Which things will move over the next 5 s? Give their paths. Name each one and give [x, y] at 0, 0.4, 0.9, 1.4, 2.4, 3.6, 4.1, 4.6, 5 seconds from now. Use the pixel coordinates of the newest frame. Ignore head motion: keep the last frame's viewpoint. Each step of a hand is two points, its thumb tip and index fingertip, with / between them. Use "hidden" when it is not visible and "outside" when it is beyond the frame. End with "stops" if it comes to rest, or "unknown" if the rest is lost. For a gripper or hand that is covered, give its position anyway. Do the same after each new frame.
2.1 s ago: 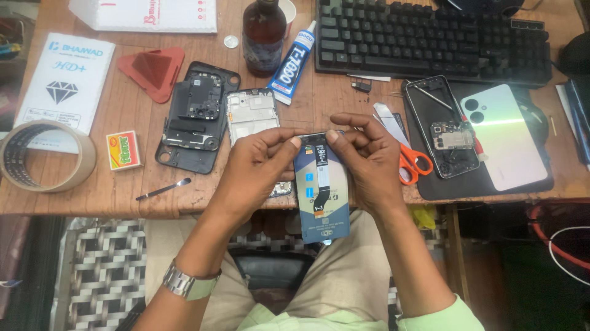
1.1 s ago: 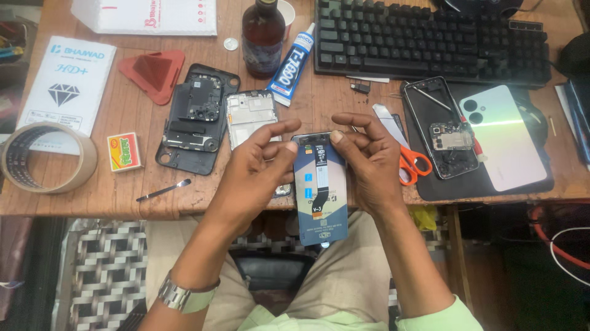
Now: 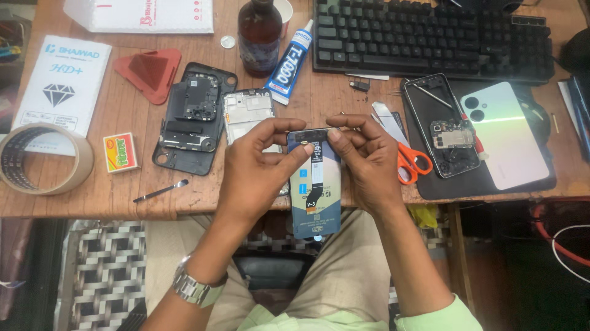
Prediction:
blue replacement phone screen with flex cable: [314, 184] [315, 185] [315, 184] [317, 182] [340, 175] [319, 169] [330, 183] [318, 164] [317, 161]
left hand: [308, 151]/[301, 126] [310, 147]/[303, 128] [308, 146]/[303, 131] [309, 144]/[306, 127] [300, 137]/[294, 121] [295, 223]/[280, 161] [304, 214]/[302, 172] [301, 194]/[290, 153] [307, 186]/[291, 150]
right hand: [334, 135]/[331, 120] [333, 135]/[331, 121] [333, 135]/[330, 120] [334, 132]/[333, 116] [343, 240]/[398, 172] [377, 172]/[384, 142] [376, 162]/[375, 144] [405, 154]/[415, 128] [442, 189]/[445, 174]

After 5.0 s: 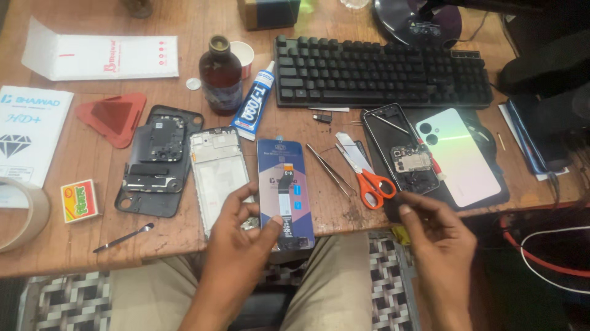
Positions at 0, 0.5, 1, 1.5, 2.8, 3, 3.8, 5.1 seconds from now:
blue replacement phone screen with flex cable: [286, 195] [295, 206] [295, 207] [296, 209] [301, 217] [301, 202] [306, 193] [304, 193]
orange-handled scissors: [365, 177] [358, 179] [334, 177] stops
metal pry tool with blue and black handle: [363, 156] [363, 156] [363, 156] [361, 164] [395, 169] [390, 165] [373, 147] [369, 154]
left hand: [278, 220]/[260, 186] [289, 232]/[268, 191] [290, 234]/[266, 191] [291, 236]/[268, 193] [293, 236]/[291, 213] [292, 213]/[285, 186] [301, 188]/[293, 167] [300, 190]/[294, 168]
right hand: [404, 210]/[404, 196] [355, 207]/[380, 176] [374, 197]/[388, 178] [361, 203]/[369, 196] [389, 212]/[393, 194] [362, 188]/[366, 173] [343, 148]/[347, 140] [343, 158]/[342, 153]

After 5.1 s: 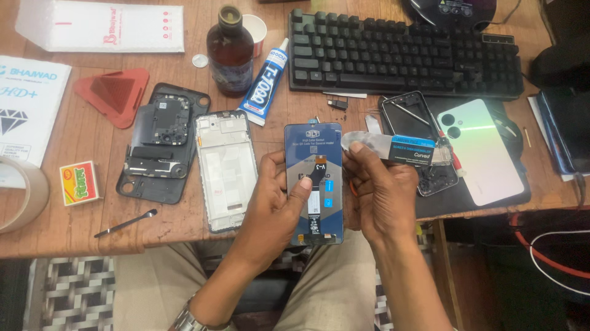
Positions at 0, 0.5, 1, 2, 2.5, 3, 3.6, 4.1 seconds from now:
blue replacement phone screen with flex cable: [313, 184] [313, 184] [313, 184] [314, 185] [316, 191] [311, 194] [302, 186] [296, 188]
metal pry tool with blue and black handle: [389, 147] [385, 144] [381, 137] [378, 123] [375, 126] [378, 142] [413, 162] [446, 168]
clear plastic protective film: hidden hidden hidden hidden hidden hidden [319, 188] [325, 210]
left hand: [309, 181]/[304, 156] [308, 180]/[303, 153] [309, 180]/[304, 151] [308, 181]/[304, 150] [291, 164]/[315, 153] [274, 157]/[332, 164] [262, 145]/[323, 153] [257, 145]/[328, 164]
right hand: [358, 149]/[356, 143] [355, 149]/[353, 145] [350, 146]/[345, 148] [344, 143]/[349, 134] [341, 143]/[340, 136] [332, 157]/[337, 151] [354, 178]/[359, 167] [381, 182]/[386, 174]

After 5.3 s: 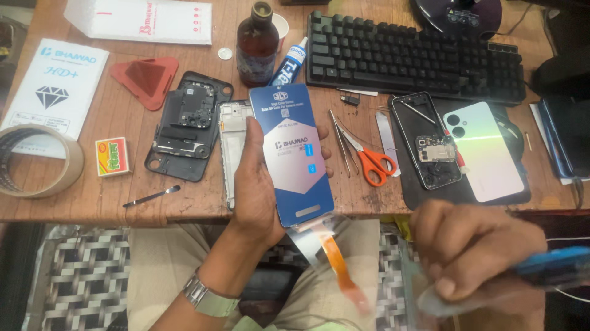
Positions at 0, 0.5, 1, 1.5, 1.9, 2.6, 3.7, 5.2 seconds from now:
blue replacement phone screen with flex cable: [291, 154] [298, 154] [318, 175] [323, 176] [287, 163] [271, 152] [274, 158] [298, 164]
metal pry tool with blue and black handle: [516, 276] [498, 215] [444, 153] [425, 137] [374, 142] [323, 140] stops
clear plastic protective film: [312, 243] [312, 243] [350, 203] [352, 188] [314, 174] [296, 161] hidden hidden
left hand: [246, 124]/[315, 128] [254, 126]/[325, 125] [279, 147]/[348, 156] [340, 178]/[341, 159] [301, 165]/[306, 145] [291, 148]/[297, 133] [290, 147]/[295, 129] [310, 169]/[318, 150]
right hand: [438, 308]/[448, 293] [428, 236]/[427, 227] [388, 148]/[395, 139] [384, 138]/[382, 133] [357, 163]/[367, 158] [320, 220]/[315, 185] [303, 242]/[304, 225] [312, 225]/[344, 174]

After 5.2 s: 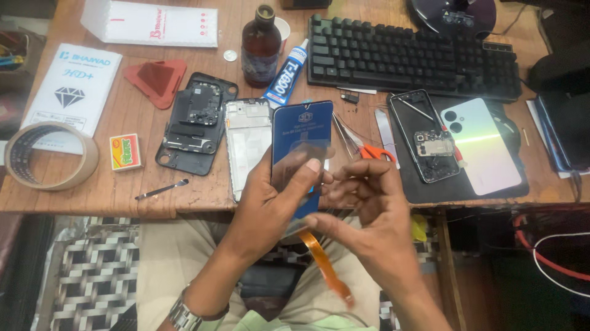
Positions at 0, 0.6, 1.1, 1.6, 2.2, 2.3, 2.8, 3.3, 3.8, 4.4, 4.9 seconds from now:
blue replacement phone screen with flex cable: [300, 162] [297, 167] [298, 165] [290, 144] [284, 112] [282, 110] [292, 106] [298, 114] [304, 122] [310, 129] [308, 131]
clear plastic protective film: hidden hidden hidden [364, 173] [320, 182] [319, 183] [317, 184] [320, 190] [320, 198] [322, 191] [330, 191]
left hand: [311, 166]/[319, 148] [309, 181]/[312, 141] [317, 189]/[314, 136] [251, 123]/[313, 120] [241, 96]/[309, 93] [242, 94]/[309, 93] [289, 116]/[290, 93] [292, 156]/[279, 97] [300, 159]/[287, 89] [282, 161]/[290, 129] [303, 192]/[303, 174]
right hand: [313, 221]/[344, 171] [312, 227]/[320, 216] [305, 239]/[307, 229] [308, 206]/[310, 206] [306, 169]/[307, 166] [308, 167]/[310, 163] [309, 167]/[309, 162] [313, 169]/[310, 160] [316, 170]/[316, 164] stops

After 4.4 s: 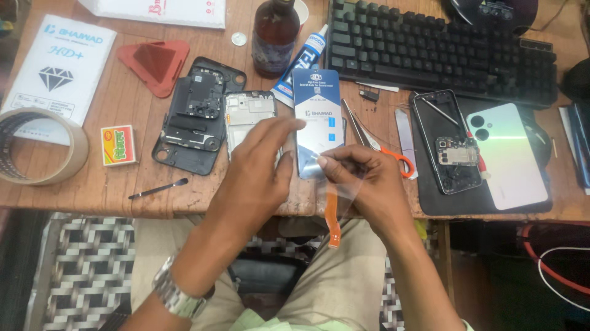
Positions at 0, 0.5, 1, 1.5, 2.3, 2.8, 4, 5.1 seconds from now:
clear plastic protective film: [327, 191] [335, 191] [334, 188] [335, 191] [333, 189] [333, 188] [336, 185] [347, 172]
left hand: [287, 158]/[299, 125] [308, 192]/[308, 174] [308, 189]/[305, 175] [311, 190]/[306, 179] [309, 196]/[307, 180] [313, 194]/[309, 179] [310, 194]/[307, 176] [314, 190]/[308, 182]
right hand: [324, 163]/[321, 163] [320, 165]/[318, 163] [323, 167]/[322, 166] [322, 163]/[324, 162] [326, 161]/[327, 161] [327, 159]/[327, 160] [333, 161]/[335, 155] [340, 151]/[344, 158]

